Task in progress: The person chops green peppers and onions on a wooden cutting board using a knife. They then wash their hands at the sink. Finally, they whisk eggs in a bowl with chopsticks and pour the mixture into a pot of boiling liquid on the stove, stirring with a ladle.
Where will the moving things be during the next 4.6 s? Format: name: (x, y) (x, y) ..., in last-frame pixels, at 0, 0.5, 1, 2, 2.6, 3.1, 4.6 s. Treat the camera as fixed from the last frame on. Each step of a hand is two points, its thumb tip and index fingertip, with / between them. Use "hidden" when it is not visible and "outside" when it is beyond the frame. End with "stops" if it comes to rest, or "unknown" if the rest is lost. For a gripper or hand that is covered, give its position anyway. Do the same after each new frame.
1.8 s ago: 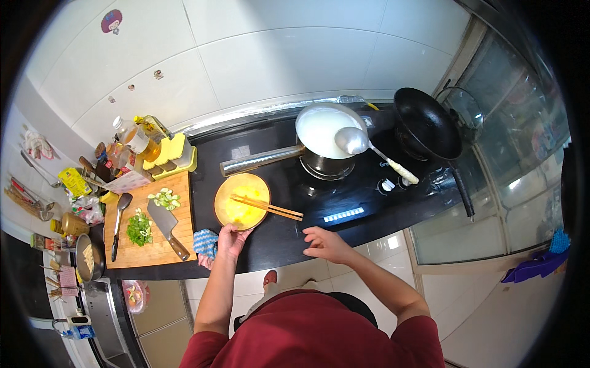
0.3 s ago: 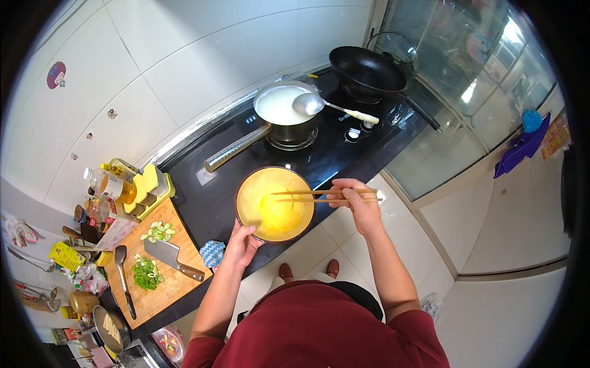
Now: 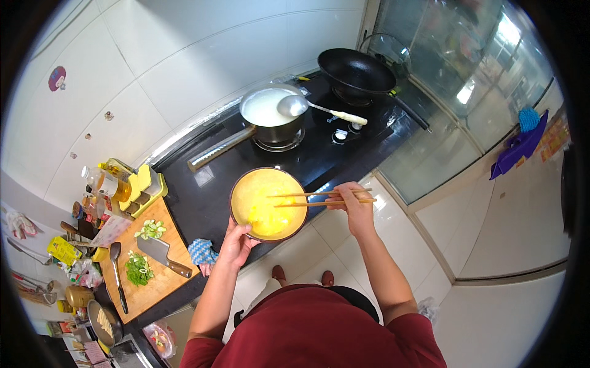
yellow bowl with brown rim: (268, 204) (290, 208) (292, 202) (290, 202) (296, 198) (306, 205) (303, 191)
pair of wooden chopsticks: (321, 199) (335, 212) (350, 192) (345, 197) (352, 186) (362, 192) (350, 181)
left hand: (249, 225)/(246, 206) (275, 230)/(265, 209) (278, 226)/(268, 205) (275, 222)/(265, 202) (280, 220)/(271, 201) (289, 221)/(279, 202) (289, 212)/(275, 193)
right hand: (338, 191)/(333, 195) (366, 193)/(361, 196) (376, 182)/(371, 186) (369, 182)/(363, 187) (377, 173)/(371, 178) (382, 169)/(379, 175) (370, 161)/(366, 168)

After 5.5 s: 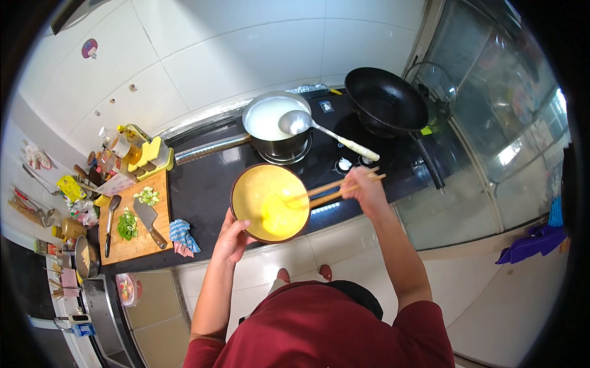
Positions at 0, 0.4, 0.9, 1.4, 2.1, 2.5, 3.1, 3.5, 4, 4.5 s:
yellow bowl with brown rim: (270, 202) (272, 201) (286, 203) (279, 201) (276, 201) (279, 199) (265, 184) (239, 150) (226, 98) (237, 79)
pair of wooden chopsticks: (334, 190) (335, 190) (351, 199) (346, 188) (339, 191) (344, 187) (341, 175) (323, 141) (301, 87) (303, 76)
left hand: (249, 222)/(244, 201) (252, 221)/(246, 200) (266, 221)/(259, 197) (259, 221)/(252, 199) (256, 221)/(249, 200) (258, 219)/(252, 197) (238, 203)/(239, 183) (211, 169)/(213, 150) (203, 112)/(205, 112) (220, 86)/(215, 91)
right hand: (352, 172)/(347, 180) (358, 172)/(352, 178) (368, 176)/(363, 183) (368, 171)/(361, 179) (362, 170)/(356, 176) (369, 169)/(362, 175) (362, 158)/(354, 166) (348, 124)/(340, 132) (321, 67)/(316, 75) (321, 61)/(317, 67)

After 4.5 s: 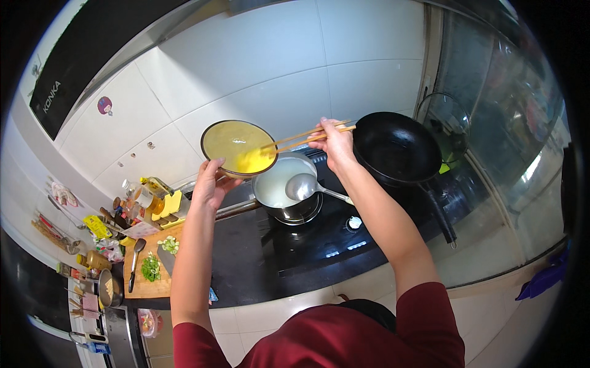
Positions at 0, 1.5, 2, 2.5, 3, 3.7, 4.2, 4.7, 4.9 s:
yellow bowl with brown rim: (239, 148) (226, 152) (233, 172) (239, 152) (231, 164) (264, 141) (261, 152) (239, 164) (241, 164)
pair of wooden chopsticks: (303, 139) (283, 146) (288, 166) (291, 152) (282, 163) (305, 147) (300, 152) (284, 160) (283, 163)
left hand: (222, 158)/(220, 159) (215, 161)/(207, 160) (220, 182)/(210, 176) (231, 162)/(217, 158) (223, 171)/(209, 165) (264, 152)/(243, 137) (261, 170)/(242, 142) (240, 179)/(220, 160) (242, 179)/(221, 160)
right hand: (319, 120)/(316, 126) (294, 125)/(292, 133) (299, 144)/(298, 151) (300, 134)/(299, 139) (291, 142)/(289, 150) (314, 130)/(312, 136) (307, 136)/(306, 141) (274, 159)/(277, 161) (272, 158)/(277, 160)

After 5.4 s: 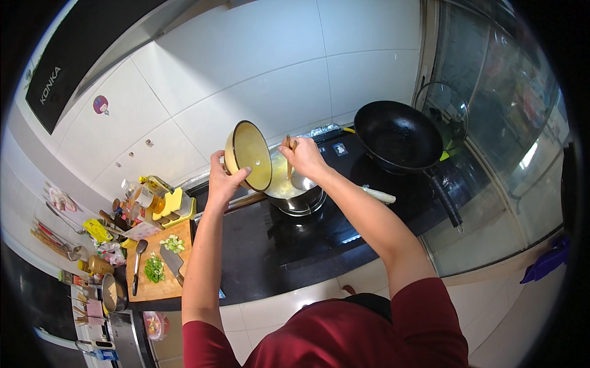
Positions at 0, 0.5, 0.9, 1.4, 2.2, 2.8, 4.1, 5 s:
yellow bowl with brown rim: (249, 156) (243, 154) (244, 155) (257, 156) (246, 159) (249, 158) (244, 159) (262, 154)
pair of wooden chopsticks: (289, 156) (293, 147) (282, 169) (248, 185) (238, 196) (238, 195) (249, 198) (250, 187)
steel ladle with cream handle: (305, 181) (305, 181) (305, 181) (305, 181) (305, 181) (338, 183) (324, 177) (295, 155)
left hand: (249, 169)/(227, 154) (229, 167)/(221, 158) (231, 165)/(227, 160) (246, 165)/(238, 165) (239, 181)/(231, 165) (241, 180)/(232, 162) (241, 177)/(223, 165) (252, 170)/(256, 166)
right hand: (281, 146)/(284, 148) (283, 140)/(289, 141) (268, 163)/(277, 157) (253, 209)/(252, 204) (330, 191)/(324, 179) (375, 202)/(375, 193) (358, 171)/(349, 173) (330, 168)/(322, 158)

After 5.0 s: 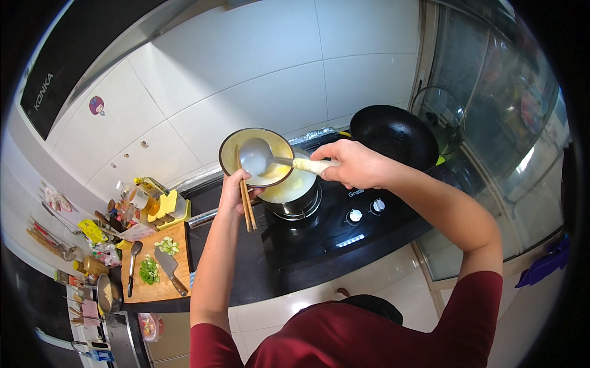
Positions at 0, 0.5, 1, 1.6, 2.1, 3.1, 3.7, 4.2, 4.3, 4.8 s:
yellow bowl with brown rim: (256, 157) (255, 162) (255, 157) (244, 157) (242, 160) (257, 157) (257, 160) (255, 160) (256, 160) (241, 154)
pair of wooden chopsticks: (244, 190) (246, 194) (249, 200) (245, 199) (244, 202) (236, 188) (231, 189) (240, 195) (241, 196) (232, 193)
steel ladle with cream handle: (289, 162) (302, 152) (309, 169) (320, 165) (316, 182) (292, 152) (299, 147) (312, 165) (311, 160) (320, 162)
left hand: (246, 174)/(251, 169) (247, 176)/(236, 164) (248, 175)/(232, 154) (240, 174)/(221, 158) (238, 177)/(219, 163) (244, 172)/(250, 168) (242, 174)/(248, 167) (245, 172)/(228, 156) (246, 172)/(229, 154) (234, 170)/(213, 154)
right hand: (325, 174)/(317, 163) (340, 171)/(322, 158) (351, 183)/(338, 174) (368, 175)/(351, 166) (350, 174)/(342, 173) (326, 157)/(321, 153) (346, 165)/(330, 150) (356, 178)/(339, 167) (355, 175)/(339, 164) (370, 175)/(351, 163)

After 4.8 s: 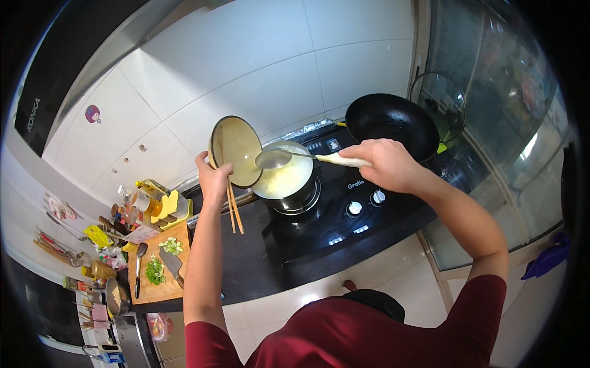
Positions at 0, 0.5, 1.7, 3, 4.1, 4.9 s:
yellow bowl with brown rim: (236, 151) (233, 160) (254, 156) (254, 152) (239, 156) hidden
pair of wooden chopsticks: (230, 190) (226, 195) (235, 185) (244, 193) (238, 197) hidden
steel ladle with cream handle: (311, 156) (312, 176) (284, 152) (301, 153) (302, 164) (296, 180)
left hand: (229, 168)/(209, 153) (225, 176)/(208, 164) (242, 168)/(247, 162) (246, 168)/(223, 148) (234, 172)/(208, 158) unknown
right hand: (365, 167)/(346, 155) (349, 167)/(340, 164) (317, 153)/(310, 150) (351, 169)/(333, 160) (332, 174)/(322, 166) (333, 189)/(319, 182)

